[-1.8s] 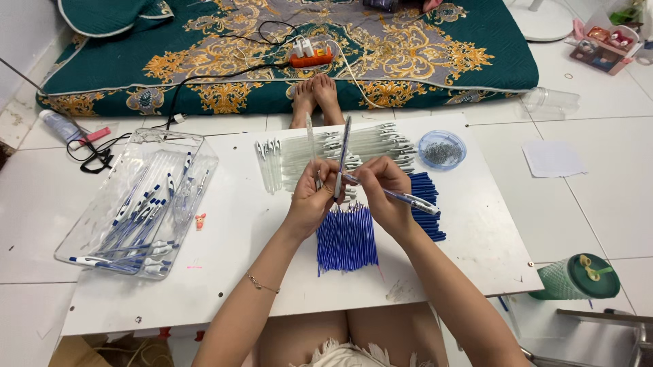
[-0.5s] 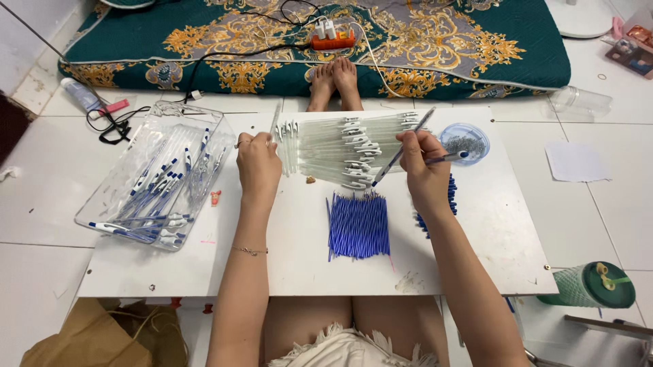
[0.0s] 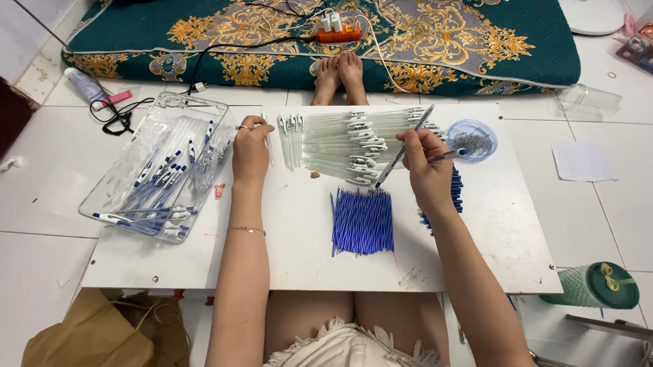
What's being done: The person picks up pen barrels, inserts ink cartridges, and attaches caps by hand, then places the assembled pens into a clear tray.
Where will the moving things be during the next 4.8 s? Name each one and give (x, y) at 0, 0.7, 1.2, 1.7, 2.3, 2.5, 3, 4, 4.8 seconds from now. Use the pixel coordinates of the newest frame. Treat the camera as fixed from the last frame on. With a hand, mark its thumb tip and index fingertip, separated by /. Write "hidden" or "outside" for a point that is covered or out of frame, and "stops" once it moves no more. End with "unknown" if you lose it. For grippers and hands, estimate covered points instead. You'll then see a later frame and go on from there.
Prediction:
blue and white pen: (441, 157) (428, 165) (434, 181) (388, 197) (383, 201) (390, 194) (392, 193) (391, 185) (433, 199)
clear pen barrel with white clip: (404, 147) (390, 150) (374, 130) (331, 133) (332, 137) (325, 124) (325, 121) (285, 111) (312, 114)
blue ink refill: hidden hidden hidden hidden hidden hidden hidden (343, 148) (394, 178)
dark blue pen plunger: hidden hidden hidden hidden hidden hidden hidden (300, 145) (343, 140)
left hand: (261, 136)/(272, 132) (375, 183)/(380, 166) (377, 174)/(377, 158) (358, 154)/(353, 143) (353, 152)/(350, 143) (352, 155)/(353, 145) (349, 150)/(348, 138) (327, 135)/(308, 138) (334, 141)/(322, 149)
right hand: (410, 131)/(396, 137) (386, 143)/(388, 143) (418, 148)/(385, 161) (359, 161)/(359, 162) (356, 163)/(358, 171) (359, 166)/(354, 185) (357, 166)/(349, 172) (363, 163)/(356, 167) (387, 171)/(385, 176)

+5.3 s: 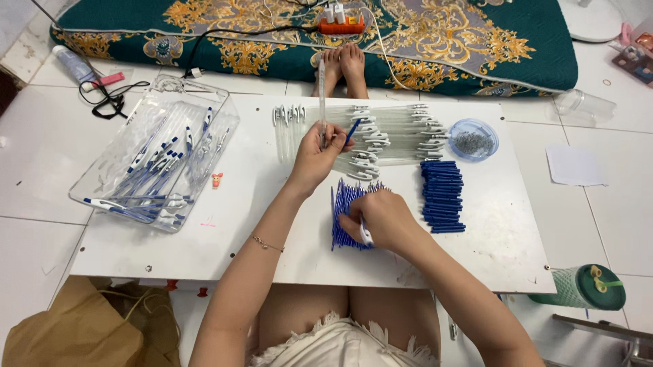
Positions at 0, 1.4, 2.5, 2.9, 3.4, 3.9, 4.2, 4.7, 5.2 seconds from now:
blue and white pen: (364, 230) (465, 262) (462, 253) (461, 253) (460, 252) (463, 241) (473, 240) (469, 245) (467, 250)
clear pen barrel with white clip: (322, 102) (476, 164) (275, 200) (261, 152) (273, 140) stops
dark blue pen plunger: (352, 131) (459, 164) hidden hidden hidden hidden hidden hidden hidden
bunch of blue and white pens: (151, 168) (151, 168) (151, 168) (151, 168) (151, 168) (151, 168) (151, 168) (151, 168) (176, 171)
left hand: (343, 131)/(331, 138) (446, 164)/(440, 163) (279, 216)/(273, 224) (255, 156)/(263, 150) (261, 132)/(276, 123) (256, 138)/(266, 124) (216, 105)/(215, 97) (227, 158)/(173, 131) (204, 173)/(173, 157)
right hand: (344, 217)/(358, 228) (462, 230)/(450, 226) (451, 224)/(450, 219) (452, 225)/(449, 220) (448, 227)/(446, 222) (450, 225)/(447, 222) (463, 222)/(456, 221) stops

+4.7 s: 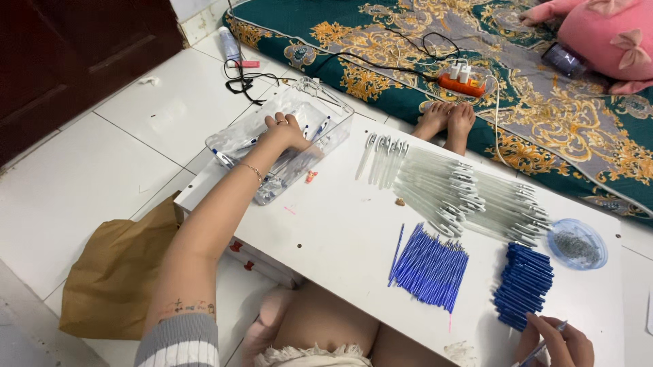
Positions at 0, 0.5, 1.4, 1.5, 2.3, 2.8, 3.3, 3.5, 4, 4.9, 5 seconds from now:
blue and white pen: (539, 347) (532, 351) (532, 352) (532, 351) (522, 345) (532, 354) (545, 246) (521, 254) (484, 264) outside (651, 264)
bunch of blue and white pens: (273, 153) (278, 149) (287, 100) (262, 59) (311, 194) (299, 198) stops
clear pen barrel with white clip: hidden hidden hidden hidden hidden (355, 189) (473, 186) (477, 193) (476, 204) (454, 208) (459, 204)
dark blue pen plunger: hidden hidden hidden hidden hidden hidden (505, 161) (503, 172) (509, 189) (589, 208) (567, 228)
left hand: (322, 156)/(288, 117) (298, 161)/(279, 137) (296, 105)/(286, 97) (276, 68)/(262, 57) (328, 198)/(307, 165) (349, 189)/(358, 171) (474, 183)/(481, 182) (471, 193)/(474, 188) (469, 205)/(469, 201) (463, 203)/(484, 191) (461, 202)/(481, 188)
right hand: (534, 319)/(530, 313) (535, 322)/(529, 313) (530, 322)/(525, 317) (534, 321)/(528, 315) (526, 310)/(522, 306) (523, 311)/(530, 299) (511, 193)/(520, 197) (487, 205)/(498, 210) (483, 212)/(481, 222) (613, 214)/(610, 214) (576, 237)/(586, 232)

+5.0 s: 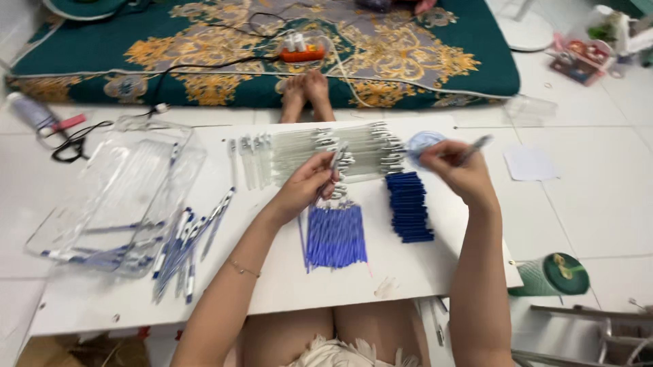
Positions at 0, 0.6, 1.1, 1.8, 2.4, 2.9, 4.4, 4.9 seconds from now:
blue and white pen: (469, 152) (431, 173) (398, 182) (472, 157) (453, 155) (438, 147) (302, 190) (379, 174)
clear pen barrel with white clip: (329, 175) (326, 205) (374, 172) (439, 143) (432, 155) (451, 144) (308, 180) hidden
dark blue pen plunger: (412, 153) (403, 185) hidden hidden hidden hidden hidden hidden
blue ink refill: hidden hidden hidden (371, 188) (359, 191) (301, 231) hidden hidden
clear pen barrel with white clip: hidden hidden hidden hidden hidden hidden (218, 225) (253, 187)
left hand: (329, 172)/(338, 152) (321, 167)/(325, 164) (345, 176)/(352, 170) (360, 197)/(372, 200) (348, 204)/(341, 216) (305, 251)/(303, 268) (213, 258)/(209, 248) (246, 209)/(254, 198)
right hand: (420, 157)/(424, 150) (416, 191)/(413, 183) (367, 172)/(366, 172) (447, 133)/(430, 141) (411, 144)/(409, 153) (430, 146)/(444, 168) (308, 181)/(304, 177) (354, 158)/(319, 164)

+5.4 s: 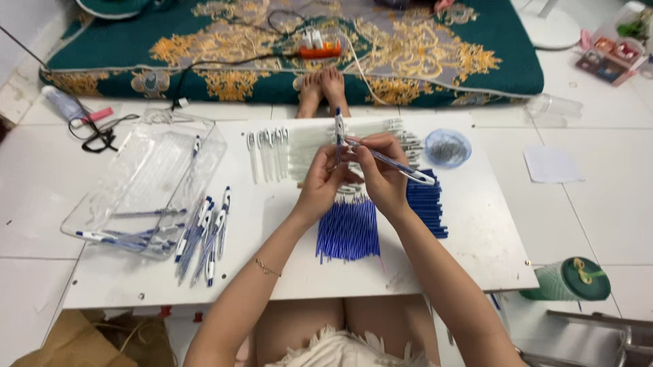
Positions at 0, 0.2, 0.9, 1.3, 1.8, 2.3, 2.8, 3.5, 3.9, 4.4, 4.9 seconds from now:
blue and white pen: (396, 165) (387, 169) (379, 191) (411, 140) (474, 130) (485, 142) (443, 154) (439, 153) (436, 161) (433, 162) (442, 159)
clear pen barrel with white clip: (339, 143) (337, 144) (341, 150) (349, 166) (353, 173) (349, 173) (352, 173) stops
dark blue pen plunger: (339, 111) (335, 113) (343, 121) (369, 141) (403, 136) (420, 150) (418, 170) (415, 168) (419, 167) (418, 169) (427, 162)
left hand: (347, 163)/(350, 146) (343, 164)/(350, 152) (340, 172)/(354, 162) (345, 171)/(361, 167) (346, 181)/(359, 181) (342, 180)/(355, 182) (344, 182)/(356, 183) (345, 184)/(356, 186) stops
right hand: (359, 145)/(362, 145) (353, 151)/(358, 150) (342, 159)/(347, 162) (369, 132)/(360, 134) (428, 110)/(419, 124) (432, 145)/(434, 145) (430, 172)/(425, 165) (429, 164)/(423, 157) (434, 172)/(431, 159) (429, 173)/(428, 162) (439, 166)/(438, 156)

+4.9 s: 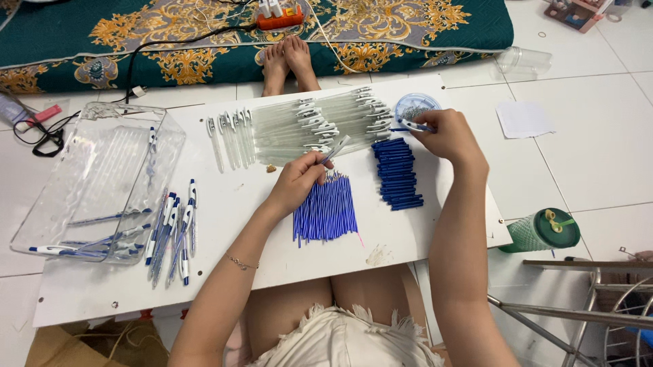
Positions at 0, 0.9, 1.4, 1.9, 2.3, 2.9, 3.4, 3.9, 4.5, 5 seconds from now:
blue and white pen: (416, 125) (422, 186) (321, 180) (408, 130) (474, 124) (420, 112) (422, 99) (422, 90) (250, 159) (223, 160)
clear pen barrel with white clip: (328, 155) (311, 150) (290, 149) (359, 123) (413, 100) (399, 123) (435, 102) (432, 83) (255, 127) (221, 140)
dark blue pen plunger: (402, 131) (398, 171) hidden hidden hidden hidden hidden hidden hidden hidden
blue ink refill: hidden hidden hidden (328, 152) (343, 142) (341, 145) (279, 209) (287, 209) hidden hidden
left hand: (321, 167)/(333, 168) (310, 157)/(321, 139) (282, 142)/(264, 117) (324, 158)/(328, 153) (322, 159)/(326, 159) (320, 160)/(324, 160) (269, 235)/(271, 241) (287, 233)/(285, 244) (348, 251)/(341, 211) (349, 249)/(343, 210)
right hand: (414, 134)/(412, 123) (416, 186)/(411, 171) (324, 174)/(310, 169) (362, 110)/(357, 114) (449, 84)/(438, 82) (379, 101)/(379, 105) (412, 100)/(428, 120) (427, 100)/(435, 77) (257, 138)/(238, 139) (227, 137)/(207, 147)

